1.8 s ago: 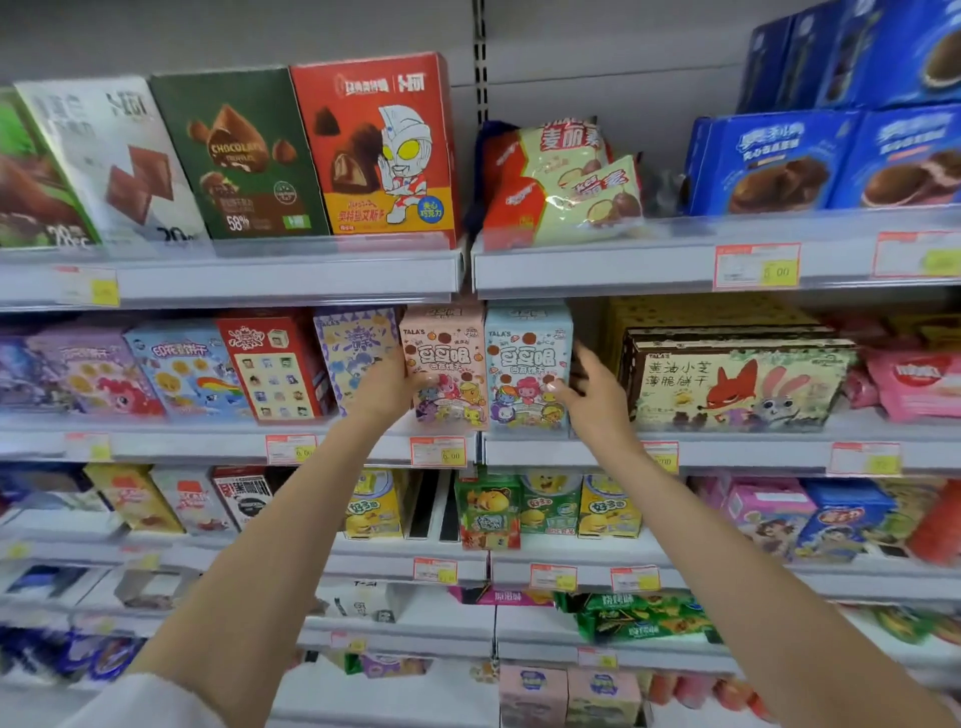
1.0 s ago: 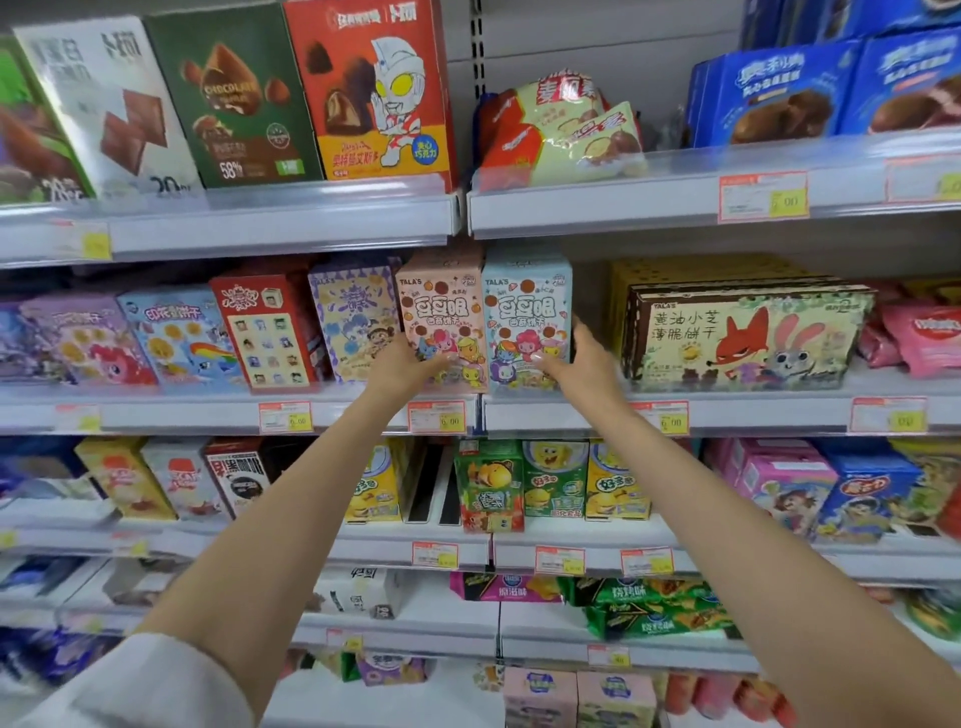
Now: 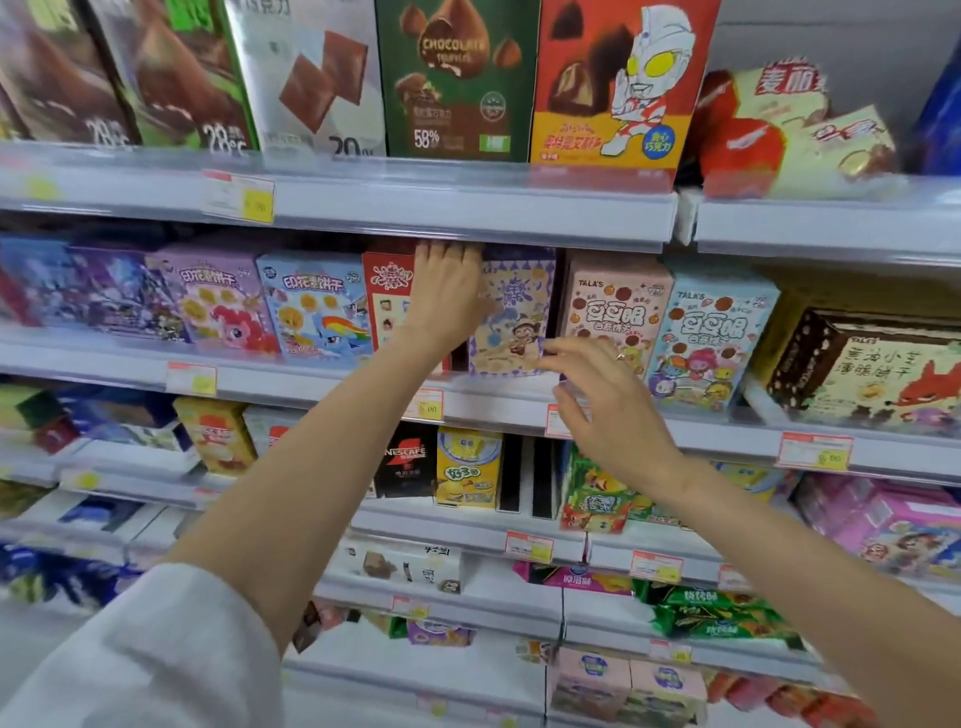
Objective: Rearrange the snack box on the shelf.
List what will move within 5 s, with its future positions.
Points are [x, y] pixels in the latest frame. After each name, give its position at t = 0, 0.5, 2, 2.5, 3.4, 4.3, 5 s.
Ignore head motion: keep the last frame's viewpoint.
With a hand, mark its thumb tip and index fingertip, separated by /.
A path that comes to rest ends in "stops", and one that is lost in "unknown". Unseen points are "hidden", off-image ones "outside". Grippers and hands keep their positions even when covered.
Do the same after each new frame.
red cartoon biscuit box: [393, 300] [394, 301] [408, 341] [405, 353] [416, 304] [448, 312] [422, 310]
left hand: [502, 298]/[474, 231] [500, 278]/[487, 234] [374, 340]/[369, 283] [428, 383]/[391, 343] [355, 333]/[345, 314] [352, 346]/[350, 332] [354, 347]/[351, 332]
right hand: [564, 384]/[541, 362] [585, 343]/[564, 321] [434, 358]/[459, 291] [382, 395]/[423, 369] [424, 336]/[459, 289] [439, 314]/[485, 289] [444, 313]/[465, 278]

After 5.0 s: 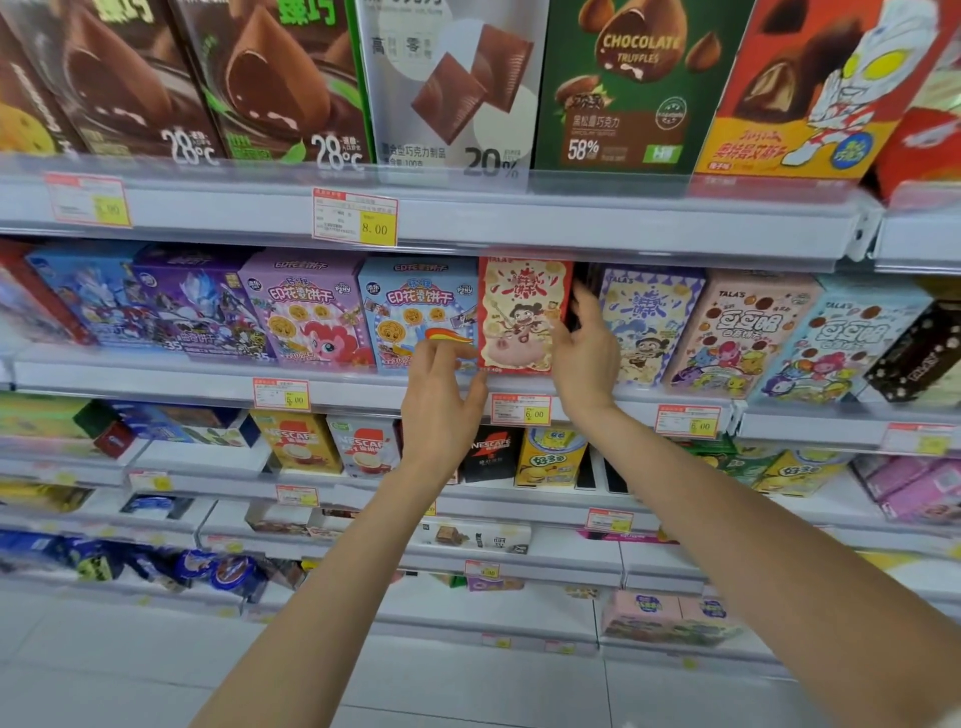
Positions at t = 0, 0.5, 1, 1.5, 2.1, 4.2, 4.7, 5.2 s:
left hand: [477, 368]/[469, 350] [520, 392]/[521, 348] [657, 360]/[592, 300] [659, 335]/[590, 308] [660, 334]/[596, 307] [633, 357]/[580, 311] [641, 365]/[584, 310] [616, 377]/[586, 323]
right hand: [557, 319]/[575, 280] [565, 374]/[570, 334] [691, 343]/[684, 297] [687, 320]/[693, 276] [703, 290]/[709, 296] unknown

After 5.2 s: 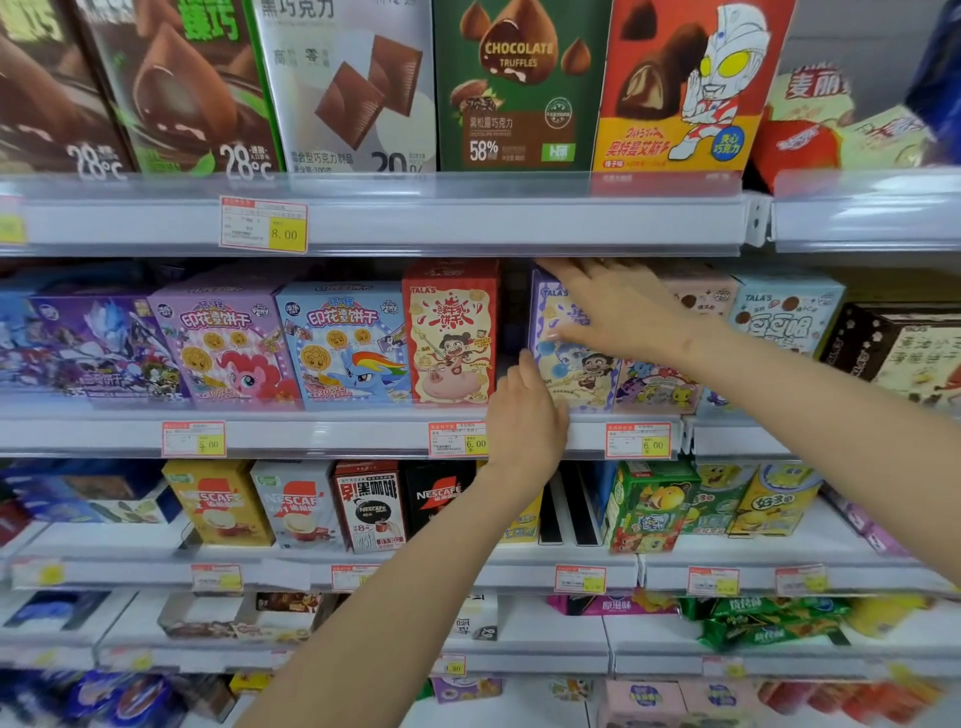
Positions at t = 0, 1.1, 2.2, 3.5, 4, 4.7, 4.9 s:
purple cartoon biscuit box: [572, 339] [566, 338] [550, 474] [429, 527] [449, 501] [441, 474] [448, 463]
purple cartoon biscuit box: hidden hidden [544, 331] [415, 407] [438, 383] [434, 353] [439, 346]
purple cartoon biscuit box: hidden hidden hidden [539, 320] [544, 318] [543, 351] [561, 352]
left hand: [557, 395]/[521, 341] [543, 403]/[506, 346] [524, 508]/[498, 441] [409, 561]/[402, 477] [435, 530]/[428, 465] [419, 500]/[422, 438] [424, 487]/[428, 430]
right hand: [546, 333]/[538, 245] [571, 337]/[559, 269] [578, 344]/[565, 285] [502, 328]/[502, 326] [517, 355]/[524, 358] [504, 368]/[552, 340] [518, 395]/[570, 357]

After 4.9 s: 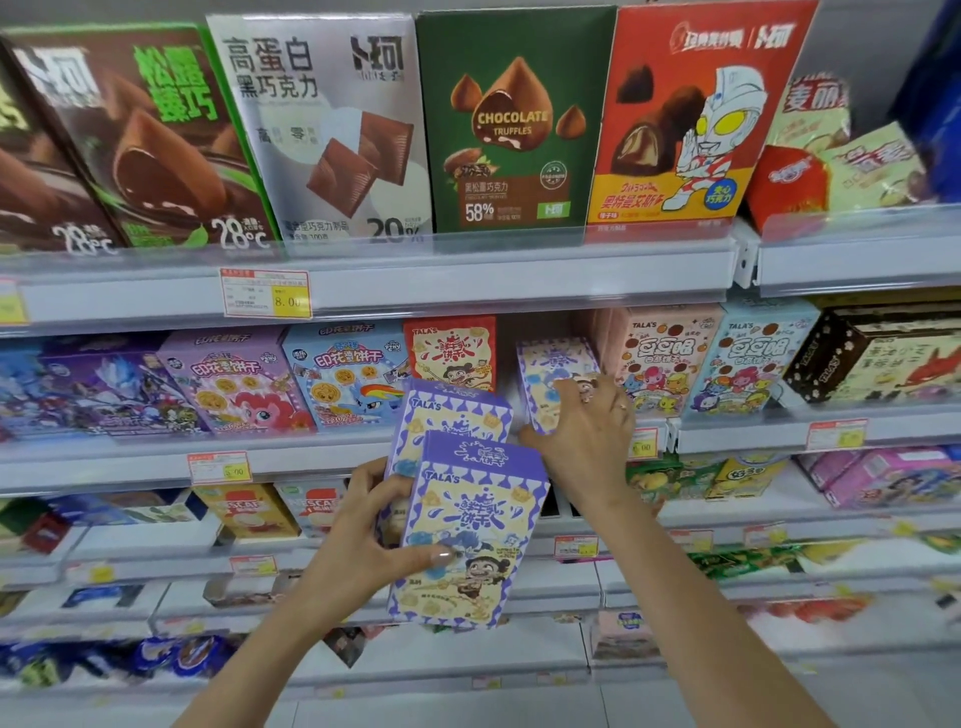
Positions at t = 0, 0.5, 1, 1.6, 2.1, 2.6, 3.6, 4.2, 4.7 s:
purple cartoon biscuit box: [468, 533] [445, 531] [436, 532] [443, 532] [447, 531] [446, 538] [499, 530] stops
purple cartoon biscuit box: [451, 420] [435, 421] [429, 420] [435, 419] [444, 416] [442, 421] [566, 376] [547, 346] [549, 345]
purple cartoon biscuit box: [557, 377] [554, 380] [554, 351] [548, 349] [552, 340] [547, 333] hidden hidden hidden
left hand: [453, 568]/[446, 493] [433, 560]/[423, 493] [416, 568]/[418, 493] [428, 570]/[423, 493] [428, 565]/[428, 494] [427, 569]/[424, 498] [485, 564]/[475, 492] [480, 569]/[473, 502] [476, 575]/[469, 503]
right hand: [519, 421]/[566, 378] [506, 439]/[568, 383] [513, 393]/[571, 352] [524, 407]/[528, 391] [520, 383]/[539, 363] [533, 378]/[533, 359] [571, 376]/[616, 346] [555, 359]/[591, 323] [536, 414]/[534, 379]

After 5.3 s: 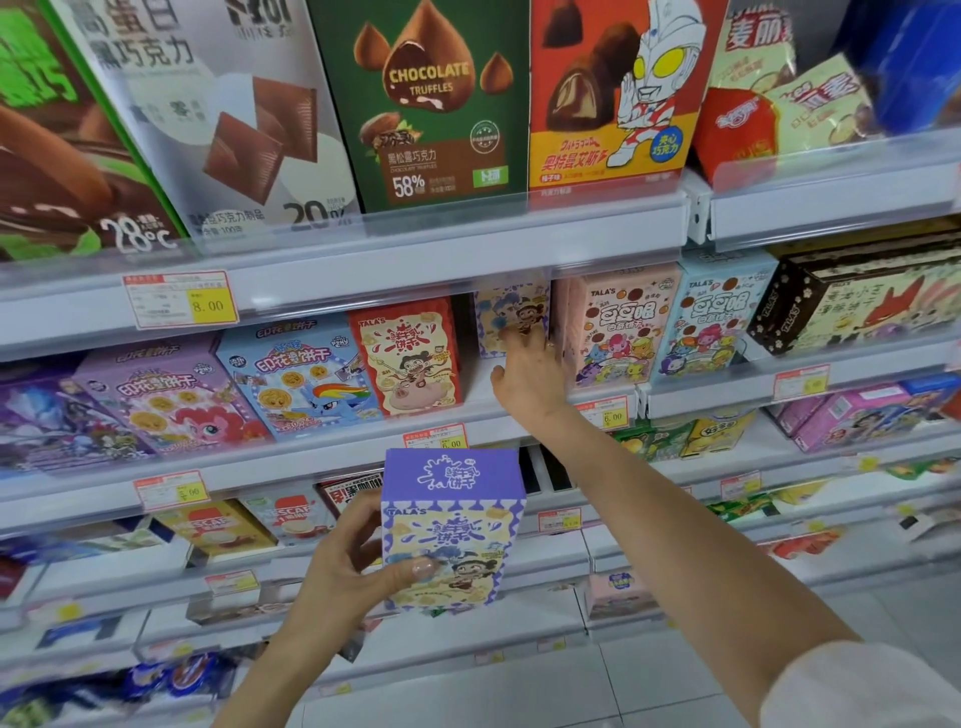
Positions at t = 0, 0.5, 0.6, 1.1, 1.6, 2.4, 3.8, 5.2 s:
purple cartoon biscuit box: [451, 531] [519, 408] [535, 392] [523, 333] [531, 327] stops
left hand: [449, 584]/[422, 507] [518, 411]/[490, 403] [534, 389]/[509, 387] [509, 332]/[470, 316] [509, 334]/[478, 316] [541, 349]/[486, 337] [535, 374]/[474, 332] [544, 374]/[478, 335]
right hand: [502, 364]/[509, 327] [571, 407]/[566, 376] [569, 409]/[575, 364] [546, 374]/[578, 304] [550, 398]/[564, 346] [588, 405]/[573, 378] [514, 314]/[510, 240] unknown

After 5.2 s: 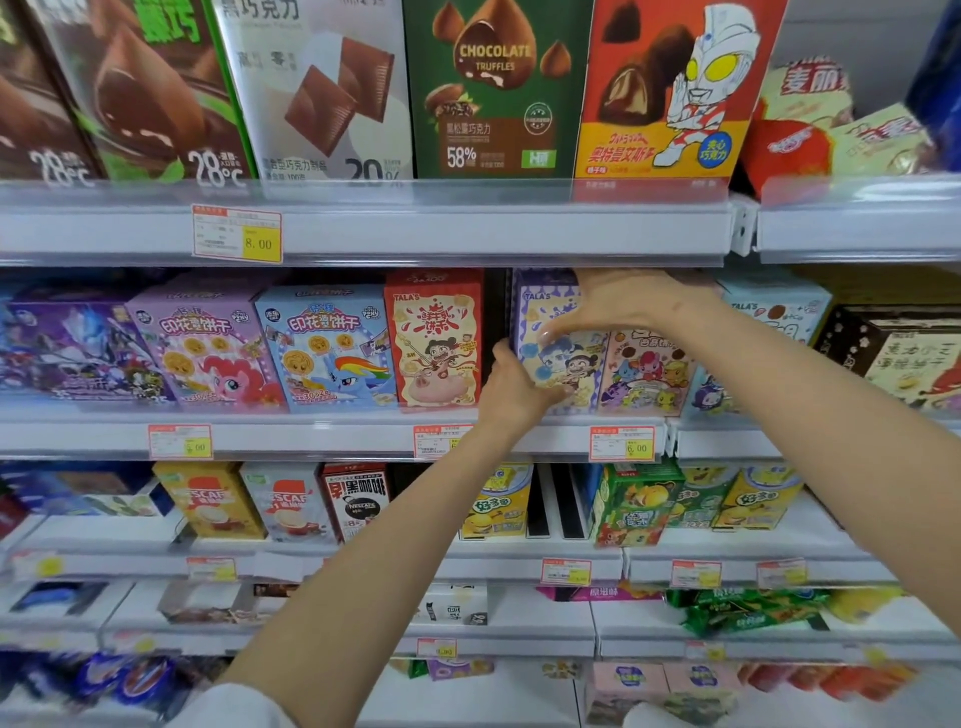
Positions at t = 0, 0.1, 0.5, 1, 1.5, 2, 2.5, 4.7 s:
purple cartoon biscuit box: [562, 341] [560, 341] [559, 339] [558, 339] [559, 342] [564, 341] [578, 390] [532, 483]
purple cartoon biscuit box: hidden hidden hidden hidden hidden hidden [547, 331] [478, 420]
purple cartoon biscuit box: hidden hidden hidden hidden hidden hidden [530, 285] [541, 325]
left hand: [568, 389]/[507, 344] [569, 386]/[505, 340] [570, 370]/[509, 339] [570, 380]/[524, 347] [579, 381]/[524, 341] [563, 398]/[513, 347] [553, 433]/[476, 330] [511, 547]/[463, 454]

